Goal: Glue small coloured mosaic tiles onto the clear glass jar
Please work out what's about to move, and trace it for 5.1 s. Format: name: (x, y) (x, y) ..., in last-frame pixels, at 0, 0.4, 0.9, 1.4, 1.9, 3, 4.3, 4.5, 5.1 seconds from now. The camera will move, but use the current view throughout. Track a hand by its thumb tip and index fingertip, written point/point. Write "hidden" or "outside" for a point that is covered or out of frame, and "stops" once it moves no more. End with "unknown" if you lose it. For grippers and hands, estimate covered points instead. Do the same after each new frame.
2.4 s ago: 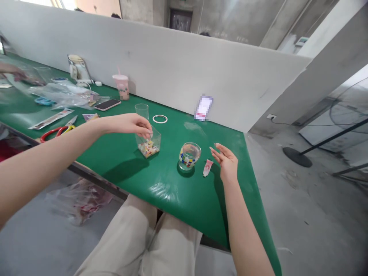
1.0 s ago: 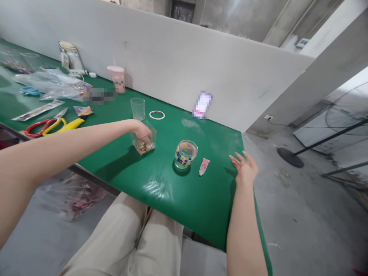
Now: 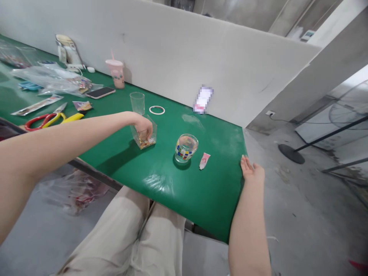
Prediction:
pink glue tube: (204, 160) (204, 160) (204, 160) (204, 160) (204, 160) (207, 152) (213, 145) stops
small pale mosaic tile: hidden hidden hidden hidden (157, 115) (191, 160) hidden hidden hidden
right hand: (251, 164)/(251, 159) (250, 165)/(249, 159) (249, 166)/(249, 159) (248, 166)/(249, 159) (231, 143)/(230, 144) (201, 156)/(207, 164) (207, 143)/(201, 149) (208, 142)/(202, 146) (205, 143)/(199, 148)

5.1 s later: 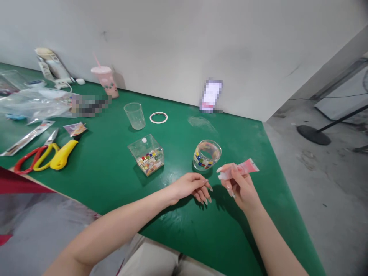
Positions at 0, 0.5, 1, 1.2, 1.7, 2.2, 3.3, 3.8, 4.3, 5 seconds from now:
pink glue tube: (239, 169) (242, 171) (241, 173) (245, 173) (241, 173) (240, 173) (240, 177) (243, 176) (240, 176) (239, 177)
small pale mosaic tile: hidden hidden hidden (208, 179) (211, 176) (212, 177) (214, 177) stops
left hand: (214, 180)/(209, 189) (215, 181)/(208, 190) (220, 183)/(215, 191) (215, 174)/(214, 187) (201, 166)/(216, 177) (203, 168)/(220, 176) (200, 162)/(225, 177) stops
right hand: (231, 168)/(221, 171) (234, 168)/(222, 169) (227, 169)/(221, 169) (228, 167)/(224, 169) (223, 168)/(225, 177) (221, 169)/(224, 177) (221, 172)/(223, 180) (223, 171)/(226, 178) (221, 172)/(224, 180) (220, 172)/(224, 180)

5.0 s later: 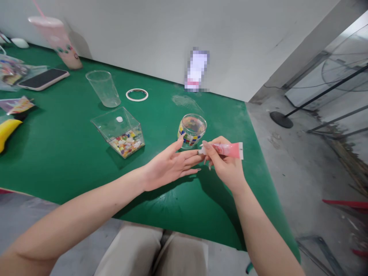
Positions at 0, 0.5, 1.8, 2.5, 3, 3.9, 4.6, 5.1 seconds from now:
pink glue tube: (223, 150) (223, 151) (221, 154) stops
left hand: (181, 137)/(206, 151) (182, 137)/(208, 150) (191, 153)/(205, 152) (196, 154)/(207, 152) stops

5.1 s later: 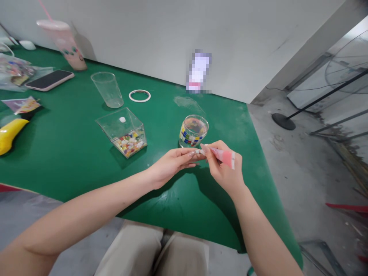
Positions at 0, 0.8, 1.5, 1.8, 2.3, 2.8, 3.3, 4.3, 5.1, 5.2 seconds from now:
glass jar with mosaic tiles: (194, 132) (194, 132) (191, 132) (193, 131) (199, 129) (200, 129) (202, 129) (194, 129) (190, 132) (190, 132)
pink glue tube: (220, 156) (217, 147) (218, 145) (218, 145) hidden hidden hidden hidden hidden hidden
small pale mosaic tile: (197, 152) (193, 145) (188, 167) (188, 161) (186, 150) hidden hidden hidden hidden hidden
left hand: (199, 153)/(207, 154) (181, 163)/(202, 148) (172, 176)/(196, 175) (172, 171)/(195, 166) (175, 163)/(192, 156) (174, 145)/(179, 134) (175, 156)/(191, 137) (183, 158)/(198, 141) (181, 156)/(194, 143) (181, 155)/(195, 142)
right hand: (204, 150)/(205, 156) (206, 147)/(221, 135) (183, 149)/(203, 123) (184, 146)/(203, 123) (188, 146)/(209, 120) unknown

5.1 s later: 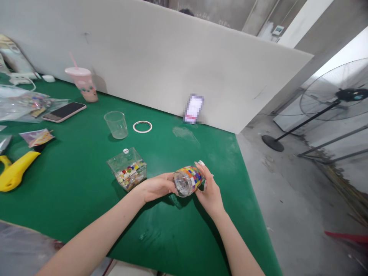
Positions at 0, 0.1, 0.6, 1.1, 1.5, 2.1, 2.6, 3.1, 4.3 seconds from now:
glass jar with mosaic tiles: (187, 181) (188, 181) (188, 180) (189, 181) (188, 181) (194, 173) (202, 170) (197, 176) (195, 181)
left hand: (179, 195)/(191, 180) (180, 194)/(191, 179) (181, 192)/(191, 178) (180, 194)/(191, 180) (179, 192)/(191, 179) (179, 188)/(190, 176) (180, 172)/(184, 158) (191, 185)/(186, 158) (191, 193)/(193, 163)
right hand: (196, 184)/(199, 165) (196, 183)/(199, 165) (194, 183)/(200, 166) (195, 183)/(199, 166) (197, 183)/(199, 166) (191, 182)/(204, 164) (194, 184)/(203, 165) (189, 195)/(189, 174) (188, 205)/(187, 175)

